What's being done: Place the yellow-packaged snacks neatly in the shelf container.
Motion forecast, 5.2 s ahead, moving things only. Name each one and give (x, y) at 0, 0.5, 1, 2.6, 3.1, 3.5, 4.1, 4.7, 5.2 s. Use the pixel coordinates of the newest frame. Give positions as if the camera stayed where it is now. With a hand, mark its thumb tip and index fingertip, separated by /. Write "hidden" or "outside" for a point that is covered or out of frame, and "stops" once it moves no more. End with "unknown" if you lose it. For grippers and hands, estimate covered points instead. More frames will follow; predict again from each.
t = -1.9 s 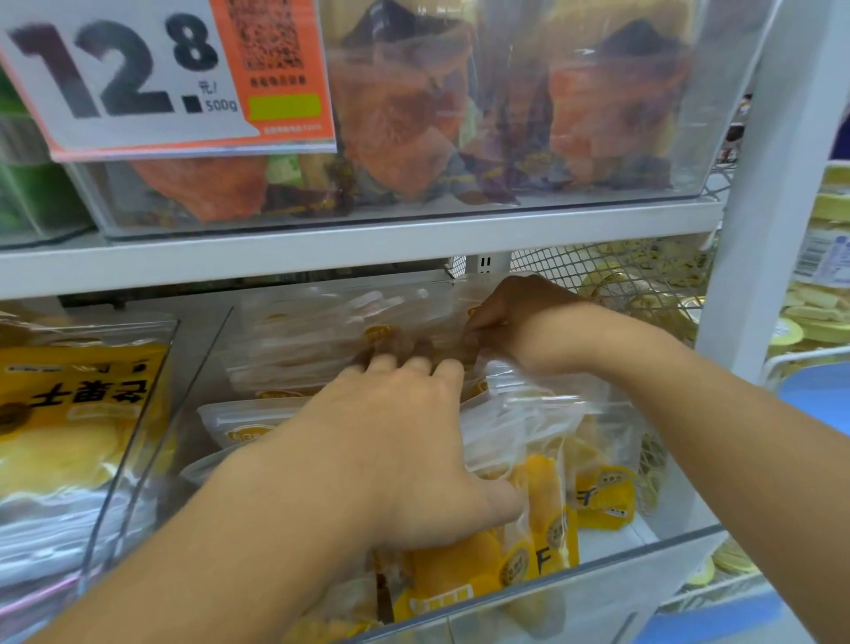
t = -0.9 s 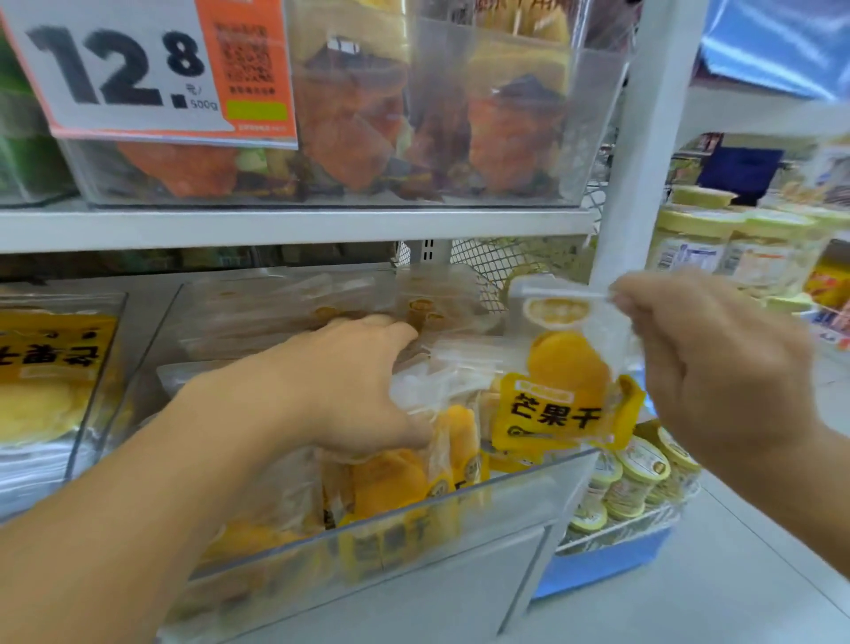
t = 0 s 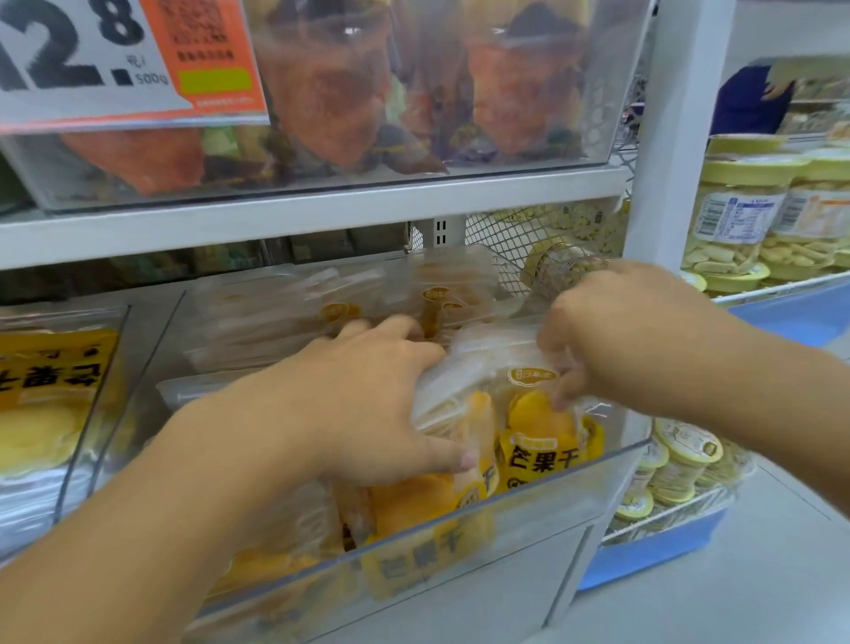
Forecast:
yellow dried mango packet: (545, 425) (540, 432) (533, 440) (572, 454) (572, 454) (572, 454) hidden hidden hidden
left hand: (481, 455)/(451, 351) (485, 471)/(455, 403) (514, 470)/(478, 367) unknown
right hand: (527, 410)/(577, 363) (520, 475)/(441, 315) (546, 457)/(476, 350) (452, 376)/(470, 376) (485, 350)/(501, 351) (524, 347)/(484, 352) (496, 410)/(505, 362) (486, 455)/(488, 443) (462, 412)/(447, 409)

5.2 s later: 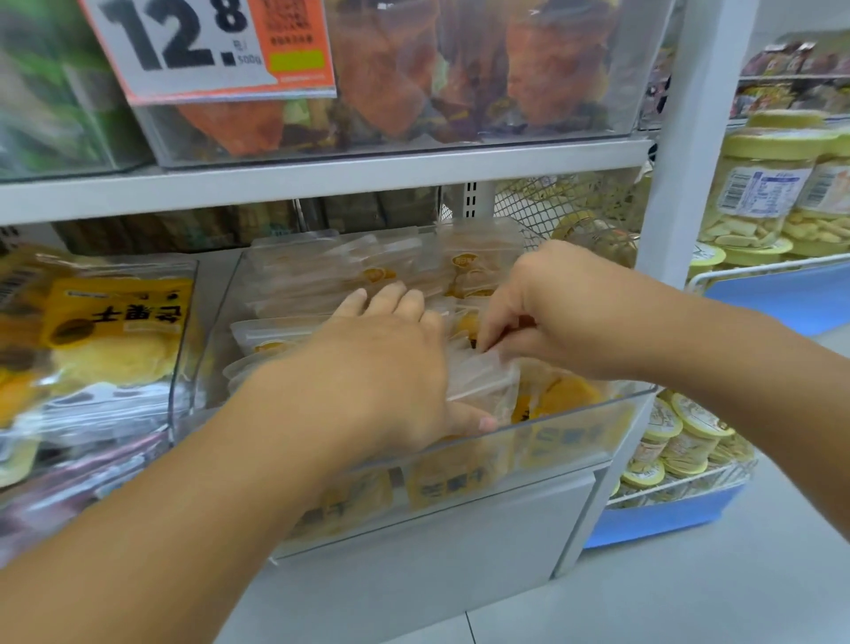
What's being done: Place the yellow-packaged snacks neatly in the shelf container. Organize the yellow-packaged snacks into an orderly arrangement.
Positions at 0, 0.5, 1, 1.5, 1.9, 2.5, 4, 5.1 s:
yellow dried mango packet: (113, 343) (113, 343) (130, 338) (131, 344) (94, 393) outside outside hidden
yellow dried mango packet: hidden hidden hidden hidden hidden hidden outside (563, 247)
left hand: (503, 408)/(442, 301) (494, 419)/(448, 338) outside outside outside outside outside unknown
right hand: (485, 356)/(472, 353) (455, 342)/(443, 350) outside outside outside outside outside (604, 222)/(596, 225)

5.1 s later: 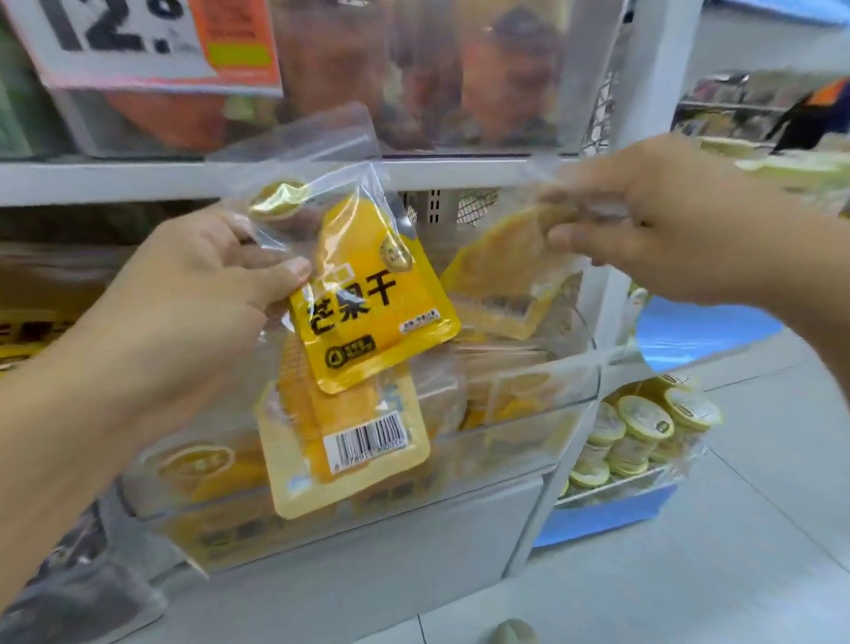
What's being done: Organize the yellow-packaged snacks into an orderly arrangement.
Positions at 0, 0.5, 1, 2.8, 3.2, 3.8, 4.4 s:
yellow dried mango packet: hidden hidden (335, 279) hidden (514, 399) (528, 422) hidden
yellow dried mango packet: hidden hidden (329, 430) (382, 299) (434, 299) (549, 302) (544, 332)
yellow dried mango packet: (511, 259) (489, 322) (480, 324) hidden hidden hidden hidden
right hand: (548, 237)/(543, 240) (494, 322)/(517, 302) (507, 293)/(516, 294) unknown

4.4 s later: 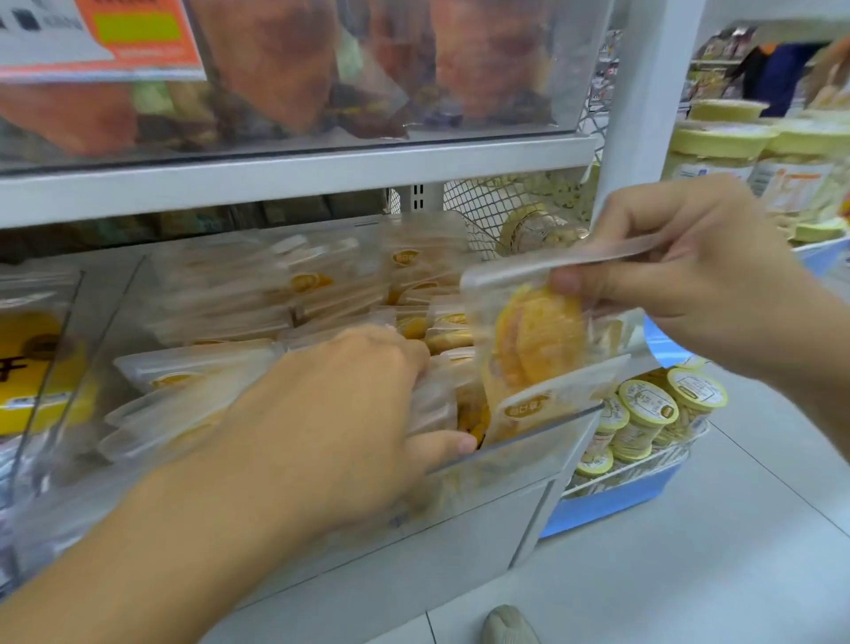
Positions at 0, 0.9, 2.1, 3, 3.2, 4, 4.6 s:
yellow dried mango packet: (545, 339) (521, 392) (531, 396) stops
left hand: (496, 428)/(431, 377) (529, 415)/(438, 375) (512, 427)/(468, 330) (364, 310)/(335, 310) (363, 334)/(349, 270) (387, 336)/(369, 278) (358, 344)/(380, 287)
right hand: (557, 285)/(583, 290) (518, 405)/(514, 398) (532, 325)/(513, 332) (402, 293)/(403, 278) (404, 288)/(390, 287) (434, 275)/(448, 277) (476, 268)/(452, 276)

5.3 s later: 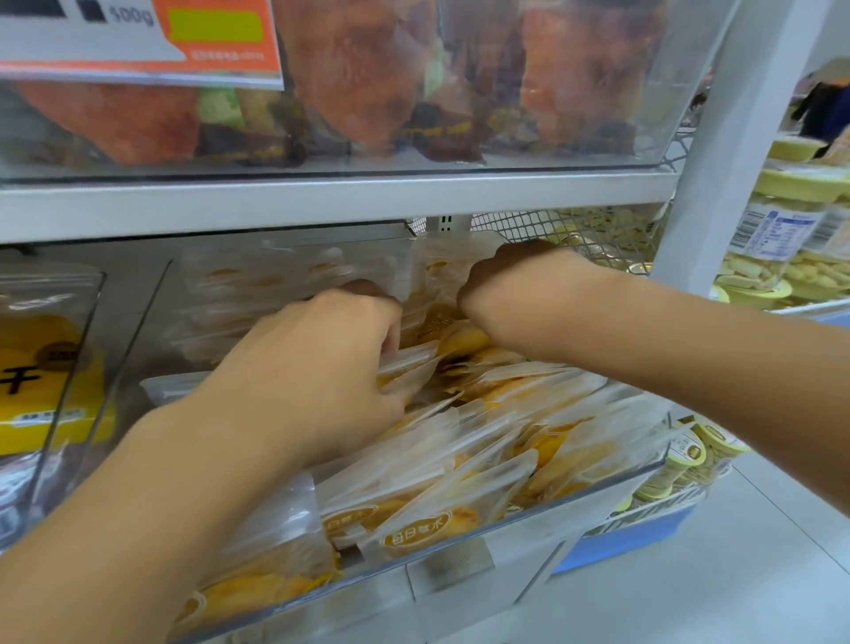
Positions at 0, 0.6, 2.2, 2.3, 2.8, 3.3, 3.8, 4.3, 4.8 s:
yellow dried mango packet: (409, 372) (387, 404) (355, 417) (366, 400) (390, 394) (383, 398) (364, 409) (373, 416) hidden
left hand: (417, 384)/(398, 356) (372, 385)/(386, 386) (299, 460)/(254, 440) (323, 454)/(272, 421) (377, 392)/(352, 399) (375, 405)/(356, 413) (372, 408)/(342, 409) (365, 414)/(329, 410) outside
right hand: (496, 299)/(491, 312) (494, 327)/(484, 330) (377, 401)/(365, 378) (387, 416)/(370, 364) (419, 373)/(461, 356) (402, 383)/(445, 375) (386, 409)/(421, 383) (397, 411)/(428, 396) outside

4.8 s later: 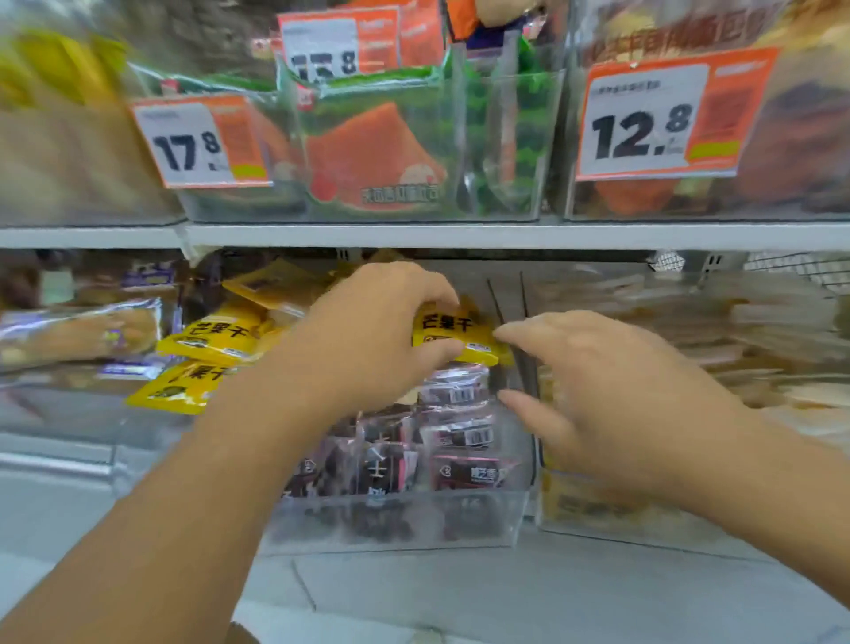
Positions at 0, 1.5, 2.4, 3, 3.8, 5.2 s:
bunch of yellow dried mango packets: hidden (335, 364) (368, 366) (392, 362) (394, 365) (445, 388)
yellow dried mango packet: (454, 325) (362, 296) (436, 363) (438, 335) (449, 336) (485, 331)
left hand: (468, 345)/(460, 307) (337, 375)/(333, 338) (352, 314)/(349, 325) (351, 315)/(366, 336) (367, 319)/(373, 334) (389, 350)/(398, 336)
right hand: (494, 390)/(494, 344) (409, 317)/(394, 315) (412, 384)/(374, 345) (443, 340)/(415, 298) (469, 313)/(446, 258) (468, 322)/(452, 330)

